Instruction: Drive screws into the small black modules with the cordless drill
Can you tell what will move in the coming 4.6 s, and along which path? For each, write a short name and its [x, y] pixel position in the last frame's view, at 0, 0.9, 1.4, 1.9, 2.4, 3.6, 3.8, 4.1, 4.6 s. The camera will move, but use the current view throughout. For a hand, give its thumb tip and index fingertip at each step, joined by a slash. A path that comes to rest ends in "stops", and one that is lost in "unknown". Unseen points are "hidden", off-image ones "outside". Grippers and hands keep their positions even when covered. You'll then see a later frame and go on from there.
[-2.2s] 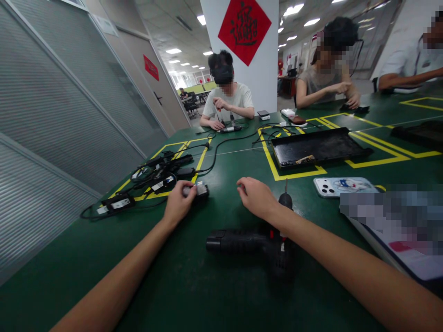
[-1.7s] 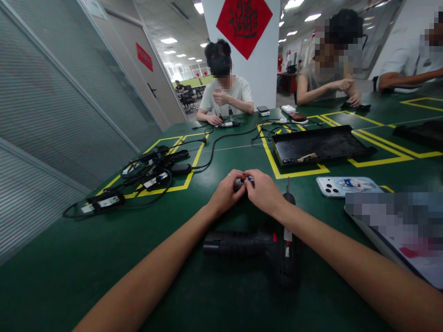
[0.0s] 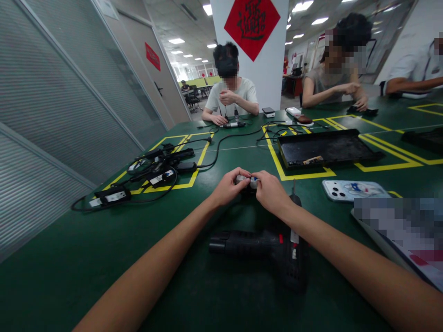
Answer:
left hand: [249, 180]/[250, 178] [249, 180]/[249, 176] [250, 188]/[250, 181] [253, 191]/[250, 176] [254, 191]/[251, 178] [251, 188]/[252, 176] [251, 188]/[252, 176] [247, 186]/[252, 176] [243, 180]/[246, 169]
right hand: [258, 182]/[249, 178] [256, 182]/[246, 172] [250, 181]/[255, 176] [252, 184]/[253, 177] [252, 183]/[254, 179] [253, 183]/[253, 176] [254, 183]/[253, 174] [253, 185]/[253, 174] [256, 180]/[255, 168]

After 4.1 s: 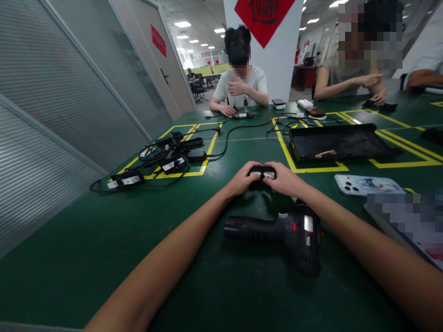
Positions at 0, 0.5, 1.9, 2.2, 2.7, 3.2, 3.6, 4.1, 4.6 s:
small black module with white label: [262, 173] [263, 174] [271, 177] [263, 175] [262, 175] [262, 175] [264, 175] [263, 171] [257, 167]
black and red cordless drill: [287, 234] [287, 234] [255, 168] [221, 172] [194, 195] [300, 184] [320, 183] [332, 191] [327, 205]
left hand: [259, 176]/[264, 168] [255, 171]/[258, 160] [269, 175]/[265, 171] [236, 180]/[238, 178] [208, 206]/[214, 191] [274, 228]/[285, 196] [270, 180]/[256, 162] [267, 176]/[265, 164] [261, 171]/[258, 160]
right hand: [264, 176]/[264, 165] [267, 171]/[267, 159] [301, 170]/[301, 144] [266, 178]/[273, 161] [265, 174]/[273, 157] [276, 187]/[275, 165] [301, 177]/[295, 175] [312, 189]/[306, 185] [306, 205]/[302, 201]

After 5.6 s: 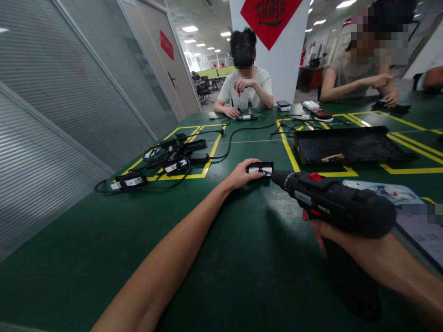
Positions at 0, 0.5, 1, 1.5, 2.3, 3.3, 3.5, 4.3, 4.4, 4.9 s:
black and red cordless drill: [333, 219] [332, 219] [332, 220] [331, 220] [325, 224] [331, 219] stops
right hand: [311, 220]/[313, 219] [311, 218]/[312, 223] [312, 219]/[311, 220] [311, 222]/[309, 204] [302, 228]/[305, 185] [310, 221]/[314, 235] [310, 222]/[312, 232] [310, 222]/[320, 242] [308, 221]/[318, 240] [310, 220]/[312, 230]

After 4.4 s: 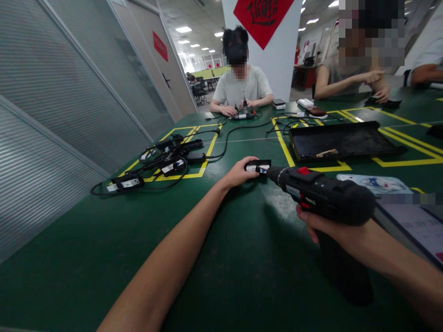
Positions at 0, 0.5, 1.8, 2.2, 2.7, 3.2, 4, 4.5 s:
black and red cordless drill: [323, 210] [323, 210] [324, 209] [323, 209] [315, 202] [316, 202] [324, 205] [327, 207]
right hand: [302, 213]/[311, 231] [303, 212]/[305, 221] [302, 212]/[303, 218] [302, 211]/[304, 218] [294, 208]/[295, 213] [297, 206]/[294, 209] [301, 208]/[294, 194] [303, 210]/[297, 180]

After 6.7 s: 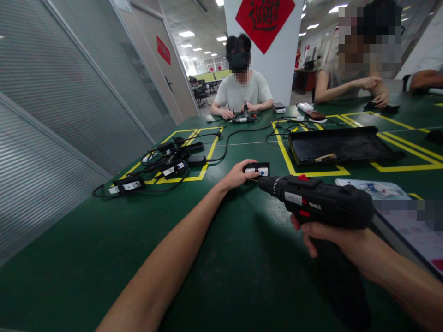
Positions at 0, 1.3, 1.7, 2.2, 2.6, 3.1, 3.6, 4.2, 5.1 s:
black and red cordless drill: hidden [329, 212] [327, 213] [325, 215] [324, 213] [323, 210] [323, 210] [322, 211] [313, 208]

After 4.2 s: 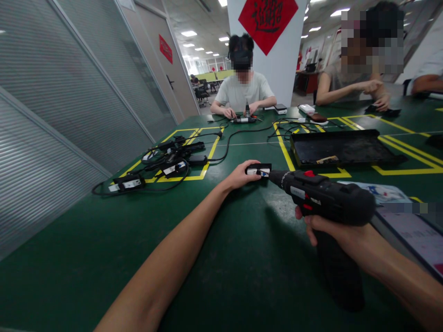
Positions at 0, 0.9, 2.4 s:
black and red cordless drill: [325, 213] [316, 210] [322, 213]
right hand: [305, 215]/[302, 220] [297, 218]/[311, 234] [302, 212]/[299, 219]

